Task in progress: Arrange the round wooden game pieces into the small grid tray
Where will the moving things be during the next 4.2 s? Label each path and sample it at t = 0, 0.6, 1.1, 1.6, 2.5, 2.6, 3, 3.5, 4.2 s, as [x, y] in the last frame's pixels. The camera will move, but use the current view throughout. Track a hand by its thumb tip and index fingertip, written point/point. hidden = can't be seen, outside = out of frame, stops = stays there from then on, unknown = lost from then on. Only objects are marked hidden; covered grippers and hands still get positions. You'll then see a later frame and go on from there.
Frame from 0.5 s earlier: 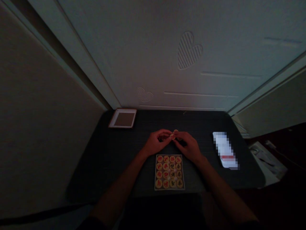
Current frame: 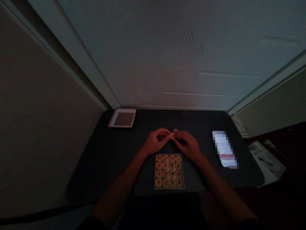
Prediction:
round wooden game piece: [172, 135] [174, 136] [179, 135] [180, 151] [176, 168] [174, 170] [174, 168] stops
left hand: [171, 137]/[171, 135] [172, 139]/[173, 136] [167, 133]/[167, 131] stops
right hand: [175, 141]/[173, 137] [175, 142]/[173, 136] [179, 138]/[178, 132] [181, 156]/[178, 150] [179, 175]/[174, 168] [178, 176]/[174, 171] stops

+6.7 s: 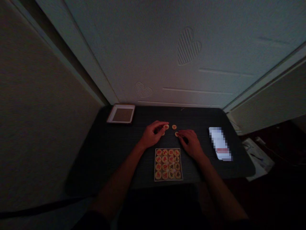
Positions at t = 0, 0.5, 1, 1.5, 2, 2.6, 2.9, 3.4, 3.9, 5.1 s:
round wooden game piece: [166, 127] [167, 128] [172, 133] [174, 136] [178, 133] [181, 134] [179, 156] [173, 168] stops
left hand: [167, 129]/[169, 125] [167, 130]/[169, 125] [173, 136]/[171, 133] [174, 138]/[174, 136] [162, 128]/[161, 125] [164, 134]/[163, 130] stops
right hand: [180, 138]/[177, 135] [180, 138]/[177, 135] [177, 141]/[175, 137] [175, 142]/[173, 137] [180, 138]/[177, 132] [183, 137]/[180, 131] [180, 160]/[177, 154] [176, 176]/[172, 170] stops

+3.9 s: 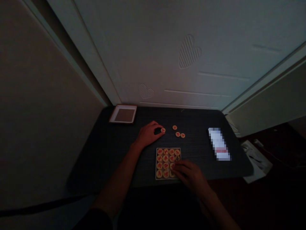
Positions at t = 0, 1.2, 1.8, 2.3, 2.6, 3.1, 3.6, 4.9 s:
right hand: [176, 173]/[172, 169] [177, 173]/[173, 171] [181, 139]/[178, 136] [175, 136]/[176, 126] [174, 132]/[174, 126] [174, 134]/[172, 130] [174, 135]/[173, 130] [174, 136]/[173, 133]

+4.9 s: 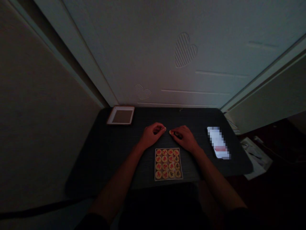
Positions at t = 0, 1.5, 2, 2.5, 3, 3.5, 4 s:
round wooden game piece: [164, 128] [166, 130] [167, 131] [171, 132] [177, 130] [178, 157] [177, 159]
left hand: [165, 130]/[165, 128] [166, 134]/[167, 130] [168, 134]/[168, 129] [170, 134]/[171, 132] stops
right hand: [172, 136]/[171, 133] [173, 136]/[171, 132] [173, 136]/[172, 131] [173, 136]/[171, 133] [178, 135]/[177, 132] [181, 162]/[178, 158] [182, 165]/[176, 159]

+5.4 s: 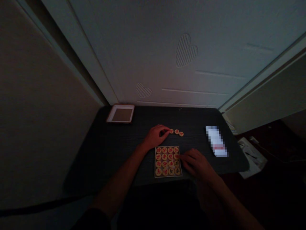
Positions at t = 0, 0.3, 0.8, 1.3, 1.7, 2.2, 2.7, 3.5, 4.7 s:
round wooden game piece: [171, 131] [171, 131] [171, 130] [167, 132] [165, 129] stops
round wooden game piece: [177, 132] [177, 132] [177, 131] [172, 132] [176, 131] [181, 138] [185, 150] [179, 164] [180, 163]
right hand: [184, 162]/[177, 157] [185, 148]/[180, 145] [178, 135]/[177, 129] [174, 136]/[171, 132] [177, 134]/[175, 130] [183, 145]/[180, 140] [189, 156]/[183, 150] [181, 169]/[177, 166] [182, 169]/[179, 165]

